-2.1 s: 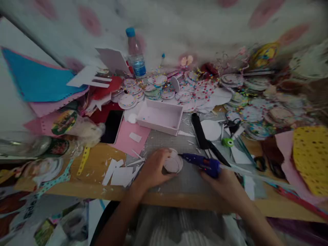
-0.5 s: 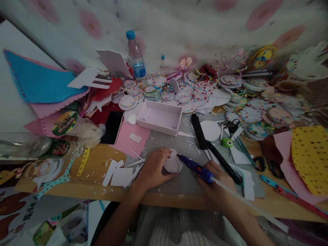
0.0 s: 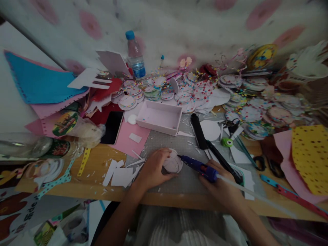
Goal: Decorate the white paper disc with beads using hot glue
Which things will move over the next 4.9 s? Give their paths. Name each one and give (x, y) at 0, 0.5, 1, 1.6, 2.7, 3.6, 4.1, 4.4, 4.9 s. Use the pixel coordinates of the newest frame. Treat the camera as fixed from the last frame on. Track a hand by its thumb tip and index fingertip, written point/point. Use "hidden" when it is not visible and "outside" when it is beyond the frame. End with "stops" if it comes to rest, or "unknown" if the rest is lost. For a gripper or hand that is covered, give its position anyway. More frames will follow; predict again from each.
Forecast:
blue hot glue gun: (203, 169) (207, 172) (207, 172) (206, 171) (206, 171) (209, 177) (205, 170) (210, 177) (209, 176)
right hand: (201, 171)/(205, 177) (204, 173)/(207, 178) (205, 175)/(208, 180) (204, 174)/(206, 178) (205, 172)/(207, 177) (208, 179)/(210, 185) (205, 174)/(207, 178) (208, 180)/(210, 185) (207, 179)/(210, 184)

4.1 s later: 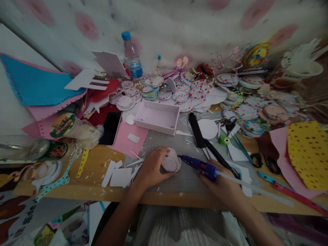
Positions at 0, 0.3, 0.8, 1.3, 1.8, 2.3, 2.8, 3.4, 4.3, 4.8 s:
blue hot glue gun: (203, 168) (208, 176) (207, 174) (208, 174) (208, 175) (207, 175) (203, 178) (201, 170) (213, 172) (207, 168)
left hand: (175, 173)/(171, 153) (175, 174)/(171, 152) (175, 174)/(171, 152) (175, 173)/(171, 153) (175, 174)/(171, 152) (175, 174)/(171, 152) (175, 174)/(171, 153) (175, 174)/(171, 155) (175, 171)/(178, 156) (174, 171)/(177, 152)
right hand: (203, 172)/(205, 176) (206, 178)/(208, 183) (205, 177)/(208, 182) (207, 177)/(210, 182) (206, 178)/(209, 182) (205, 177)/(207, 182) (202, 178)/(206, 183) (198, 169)/(199, 174) (207, 173)/(207, 175) (202, 170)/(206, 176)

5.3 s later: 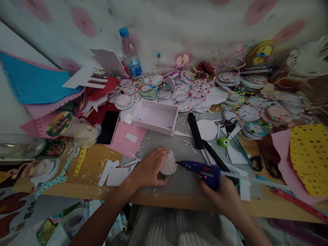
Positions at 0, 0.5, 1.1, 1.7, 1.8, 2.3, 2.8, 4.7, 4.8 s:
white paper disc: (168, 163) (168, 162) (168, 163) (167, 163) (167, 163) (167, 163) (168, 163) (173, 173) (175, 182)
blue hot glue gun: (206, 173) (202, 167) (198, 169) (200, 177) (201, 179) (196, 170) (199, 174) hidden (310, 202)
left hand: (166, 175)/(173, 156) (167, 174)/(173, 156) (167, 175)/(172, 156) (167, 175)/(172, 156) (167, 175)/(172, 156) (167, 175)/(171, 156) (167, 175)/(170, 157) (170, 185)/(170, 150) (175, 194)/(174, 153)
right hand: (200, 177)/(203, 182) (198, 173)/(200, 174) (198, 175)/(198, 171) (202, 182)/(198, 178) (204, 184)/(199, 181) (198, 175)/(194, 169) (201, 179)/(196, 174) unknown

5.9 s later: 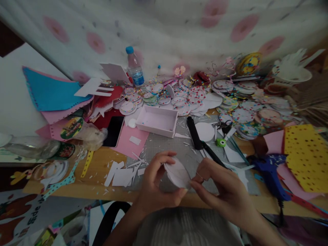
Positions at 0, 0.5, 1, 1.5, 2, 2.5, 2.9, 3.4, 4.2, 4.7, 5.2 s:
white paper disc: (177, 173) (179, 175) (173, 171) (178, 174) (178, 176) (175, 178) (173, 164) (175, 164) (164, 170) (179, 174) (184, 183)
left hand: (184, 192)/(175, 164) (187, 195)/(178, 163) (167, 175)/(173, 153) (171, 166)/(183, 157) (180, 176)/(184, 162) (176, 177)/(183, 166) (162, 150)/(181, 154) (162, 155)/(181, 147) (183, 195)/(156, 161) (166, 192)/(161, 174) (167, 181)/(167, 174)
right hand: (193, 182)/(196, 187) (191, 185)/(194, 189) (196, 184)/(188, 180) (195, 179)/(189, 178) (190, 184)/(184, 182) (216, 162)/(210, 162) (213, 170)/(209, 165) (200, 181)/(203, 182) (183, 185)/(174, 178) (194, 171)/(185, 171) (196, 173)/(188, 179)

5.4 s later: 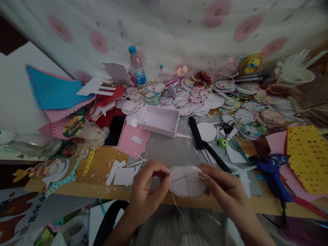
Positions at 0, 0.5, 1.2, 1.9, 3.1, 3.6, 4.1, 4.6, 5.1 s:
white paper disc: (188, 181) (186, 178) (185, 176) (187, 175) (189, 178) (187, 176) (182, 172) (182, 168) (183, 174)
left hand: (168, 178)/(170, 175) (167, 173)/(170, 169) (166, 170)/(170, 167) (166, 171)/(175, 166) (183, 199)/(179, 168) (176, 189)/(175, 165) (172, 183)/(172, 162) (175, 182)/(176, 160) (173, 169)/(172, 179)
right hand: (200, 174)/(192, 181) (199, 175)/(191, 176) (197, 172)/(188, 173) (199, 165)/(194, 176) (200, 163)/(196, 176) (199, 164)/(196, 177) (193, 162)/(192, 176) (192, 162)/(186, 166) (195, 168)/(191, 178)

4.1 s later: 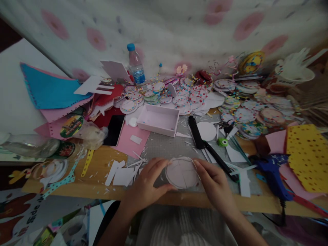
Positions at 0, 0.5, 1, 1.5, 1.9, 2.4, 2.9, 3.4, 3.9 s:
white paper disc: (182, 173) (182, 169) (183, 175) (173, 175) (174, 170) (175, 166) stops
left hand: (172, 183)/(172, 163) (175, 182)/(176, 160) (173, 169)/(172, 180) (163, 163)/(164, 169) (165, 162)/(172, 176) (162, 154)/(167, 151) (173, 161)/(172, 162) (173, 158)/(170, 165) (170, 156)/(166, 165)
right hand: (193, 162)/(193, 176) (192, 162)/(186, 166) (195, 168)/(192, 179) (188, 171)/(190, 187) (185, 167)/(185, 177) (184, 164)/(186, 174) (183, 163)/(183, 171) stops

